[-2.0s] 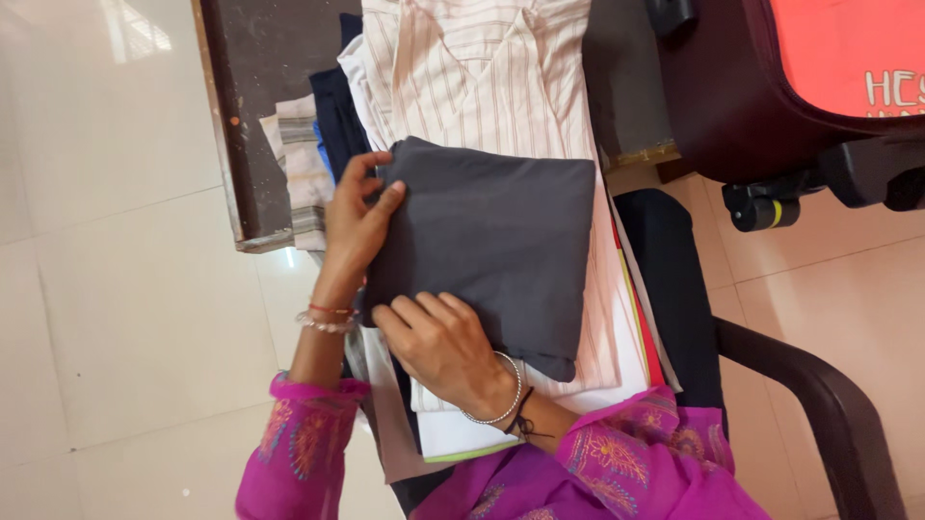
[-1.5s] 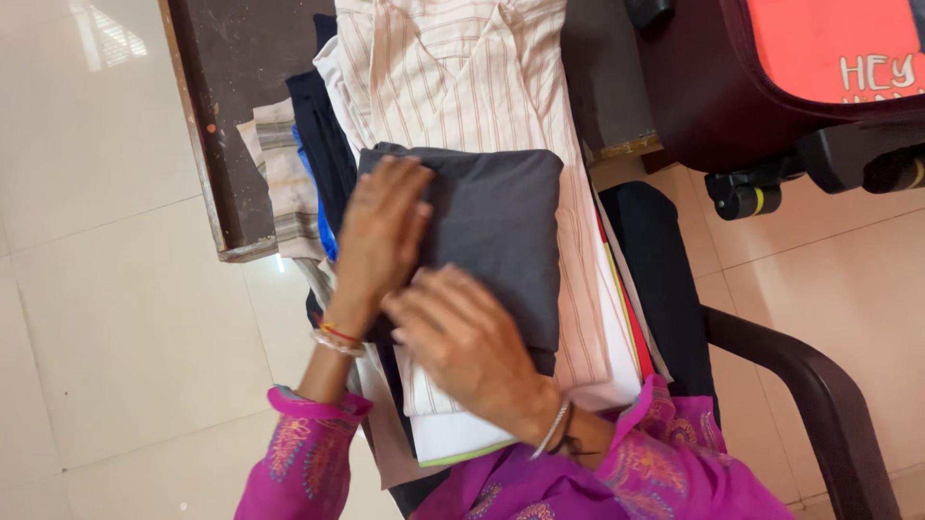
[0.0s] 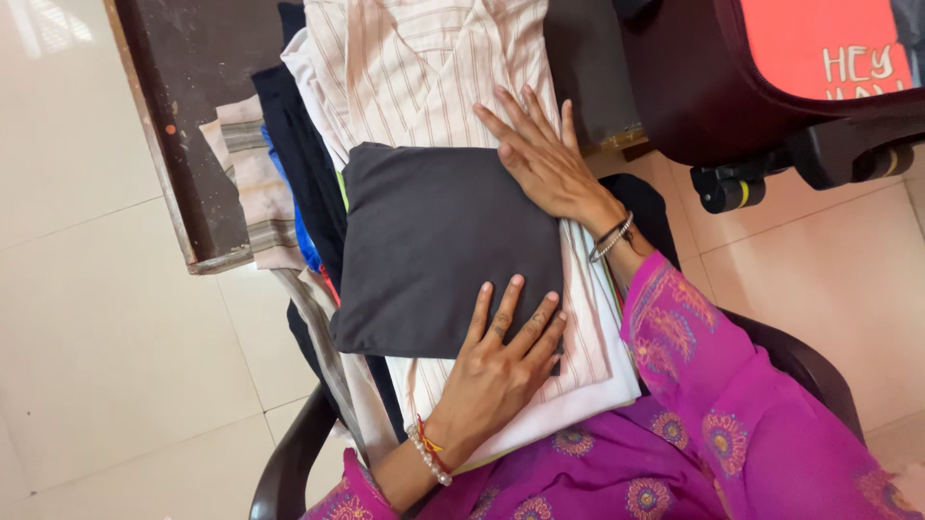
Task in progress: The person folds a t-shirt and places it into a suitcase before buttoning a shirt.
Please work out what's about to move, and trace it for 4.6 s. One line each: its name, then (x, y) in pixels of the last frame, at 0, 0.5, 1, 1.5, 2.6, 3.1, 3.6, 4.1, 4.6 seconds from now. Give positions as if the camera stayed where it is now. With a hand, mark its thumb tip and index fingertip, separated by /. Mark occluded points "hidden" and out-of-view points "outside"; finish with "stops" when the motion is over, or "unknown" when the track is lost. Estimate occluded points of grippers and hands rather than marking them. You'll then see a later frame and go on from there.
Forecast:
dark grey folded t-shirt: (451, 253) (451, 253) (451, 253) (451, 253) (531, 6) (498, 245) (493, 232) stops
left hand: (551, 360)/(560, 314) (555, 366)/(560, 313) (567, 381)/(552, 302) (581, 421)/(570, 362) (519, 325)/(525, 286) (405, 259)/(401, 238) (450, 327)/(398, 265) stops
right hand: (498, 154)/(477, 109) (374, 226)/(348, 189) (486, 177)/(474, 138) (574, 253)/(555, 243) outside (560, 344)/(488, 323) (428, 305)/(429, 233) (377, 225)/(382, 149) (536, 232)/(536, 165)

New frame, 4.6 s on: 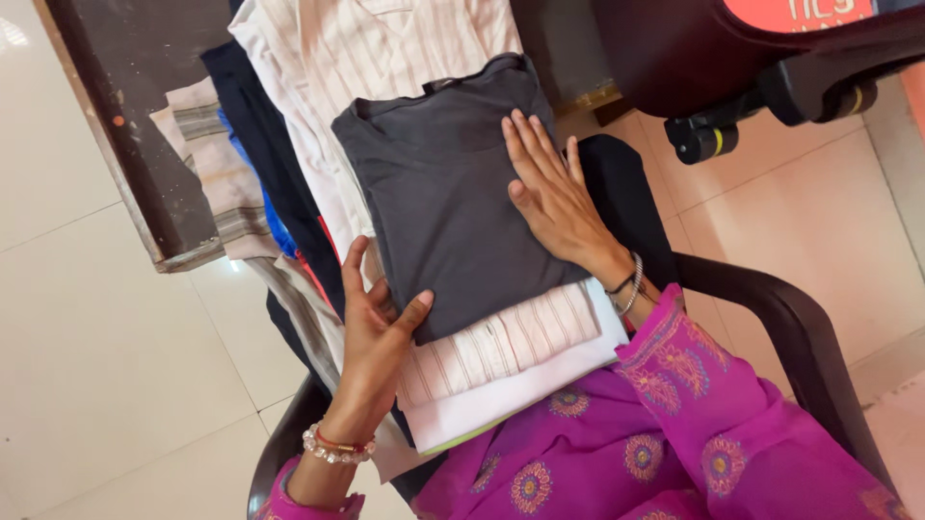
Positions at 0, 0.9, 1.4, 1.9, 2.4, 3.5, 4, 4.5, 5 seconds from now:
left hand: (427, 298)/(365, 237) (424, 288)/(371, 238) (399, 264)/(384, 229) (410, 149)/(371, 149) (569, 142)/(536, 78) (420, 303)/(380, 282) (408, 284)/(390, 286) (411, 286)/(387, 282) (407, 341)/(369, 315)
right hand: (509, 193)/(506, 122) (561, 254)/(554, 173) (453, 361)/(433, 299) (454, 361)/(434, 299) (457, 354)/(446, 300) (471, 363)/(453, 309) (582, 301)/(546, 262) (584, 274)/(542, 244) (593, 308)/(545, 278)

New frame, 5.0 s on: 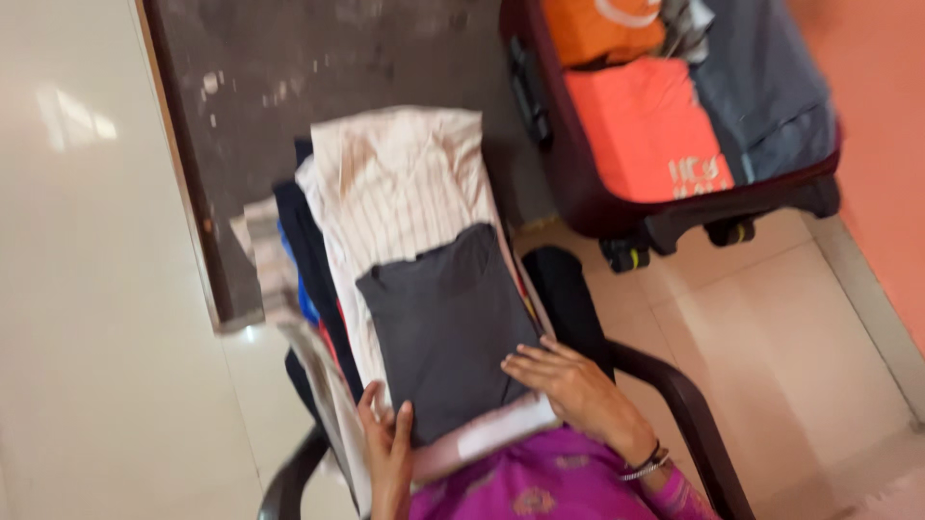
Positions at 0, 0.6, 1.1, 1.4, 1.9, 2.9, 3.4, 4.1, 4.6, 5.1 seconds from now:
left hand: (406, 405)/(379, 383) (408, 410)/(395, 390) (416, 415)/(401, 400) (411, 420)/(394, 402) (386, 416)/(371, 393) (480, 353)/(445, 314) (482, 352)/(447, 314) (485, 354)/(446, 314) (477, 352)/(445, 313) (454, 348)/(415, 321)
right hand: (544, 384)/(508, 360) (380, 361)/(377, 301) (365, 310)/(369, 298) (353, 308)/(359, 296) (441, 352)/(436, 310) (463, 366)/(474, 314) (462, 367)/(474, 314) (466, 385)/(463, 311) (506, 300)/(520, 253) (496, 352)/(507, 301)

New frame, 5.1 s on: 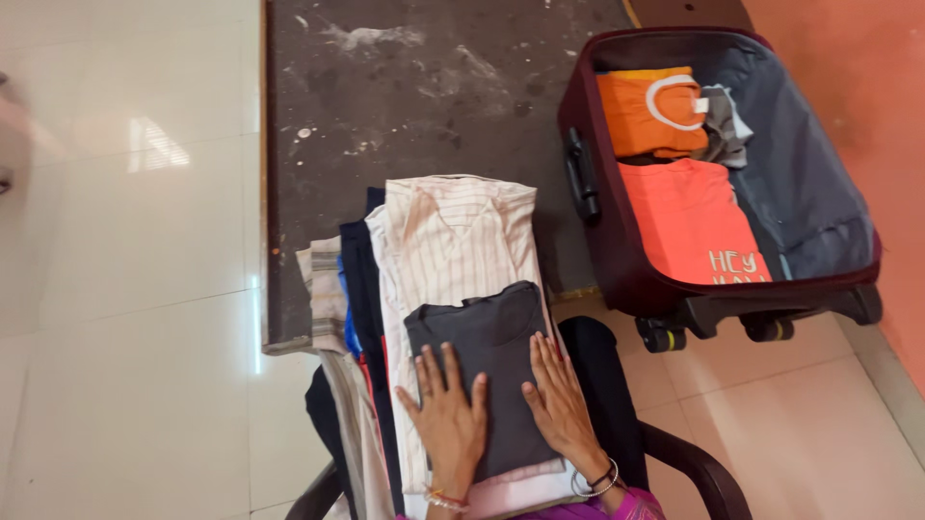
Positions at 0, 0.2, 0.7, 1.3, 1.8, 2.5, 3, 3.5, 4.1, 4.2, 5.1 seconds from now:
dark grey folded t-shirt: (487, 383) (487, 383) (487, 383) (487, 383) (487, 383) (543, 451) (480, 365) stops
left hand: (482, 376)/(447, 345) (460, 386)/(432, 355) (484, 411)/(459, 372) (481, 455)/(456, 400) (467, 447)/(472, 416) (469, 467)/(464, 434) (409, 316)/(399, 294) (471, 335)/(435, 303) (472, 337)/(437, 303) stops
right hand: (523, 385)/(537, 339) (547, 375)/(558, 340) (500, 418)/(512, 359) (505, 451)/(506, 384) (516, 448)/(491, 398) (566, 444)/(527, 403) (460, 284)/(452, 260) (462, 285)/(468, 251) (493, 296)/(500, 264) (495, 293)/(502, 263) (482, 342)/(494, 295)

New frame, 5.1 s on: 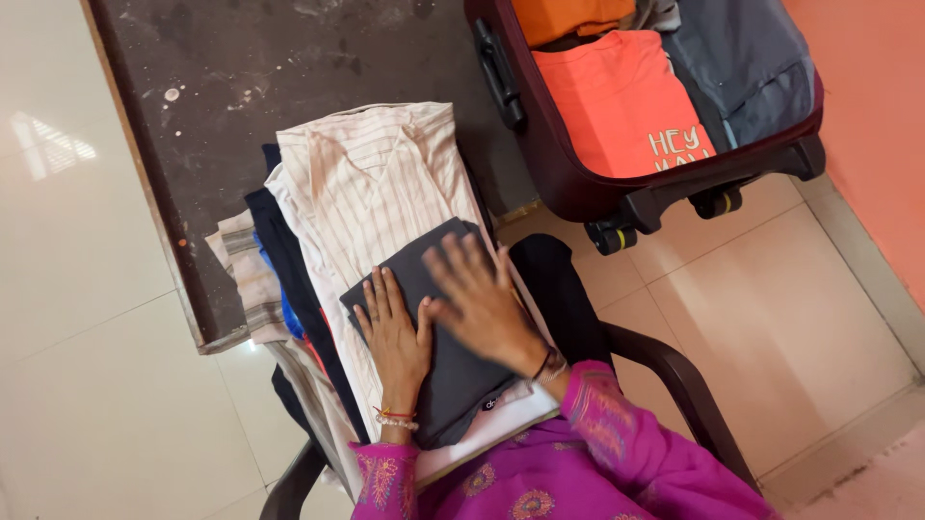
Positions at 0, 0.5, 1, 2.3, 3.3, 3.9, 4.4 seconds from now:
left hand: (425, 300)/(382, 270) (422, 297)/(376, 269) (420, 299)/(375, 270) (447, 404)/(388, 371) (486, 387)/(430, 344) (517, 424)/(488, 376) (501, 418)/(484, 375)
right hand: (431, 307)/(435, 253) (463, 289)/(468, 245) (457, 338)/(457, 282) (431, 414)/(427, 340) (456, 342)/(447, 297) (396, 269)/(392, 226) (478, 420)/(467, 358)

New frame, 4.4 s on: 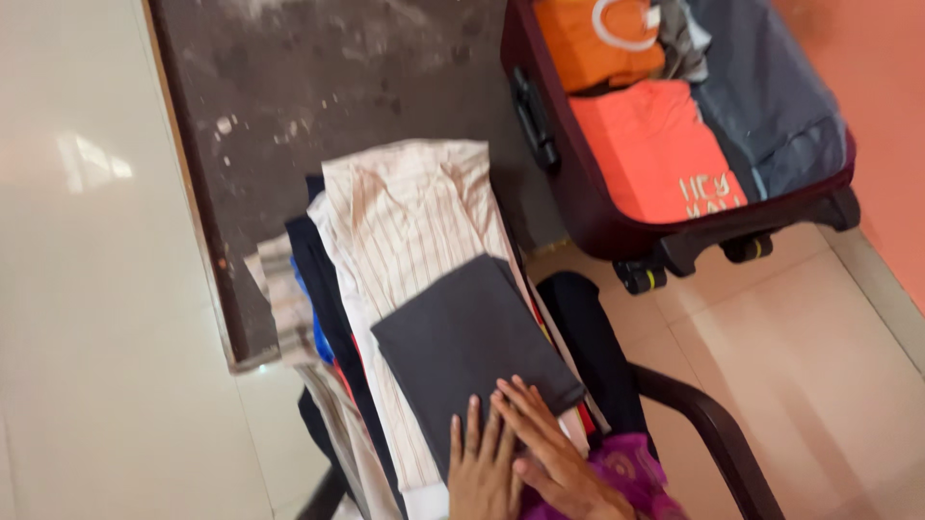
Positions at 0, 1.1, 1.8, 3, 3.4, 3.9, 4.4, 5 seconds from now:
dark grey folded t-shirt: (474, 361) (474, 361) (502, 377) (536, 443) (440, 298) (402, 308) (420, 322) (469, 314)
left hand: (519, 451)/(504, 406) (500, 332)/(458, 294) (427, 289)/(412, 276) (439, 373)/(430, 343) (360, 263)/(368, 233) (391, 385)/(400, 350) (410, 389)/(417, 356) (389, 362)/(373, 322)
right hand: (501, 453)/(490, 388) (473, 436)/(503, 366) (613, 363)/(555, 347) (510, 340)/(501, 320) (487, 199)/(462, 188) (509, 342)/(505, 307) (484, 362)/(465, 362) (484, 284)/(477, 257)

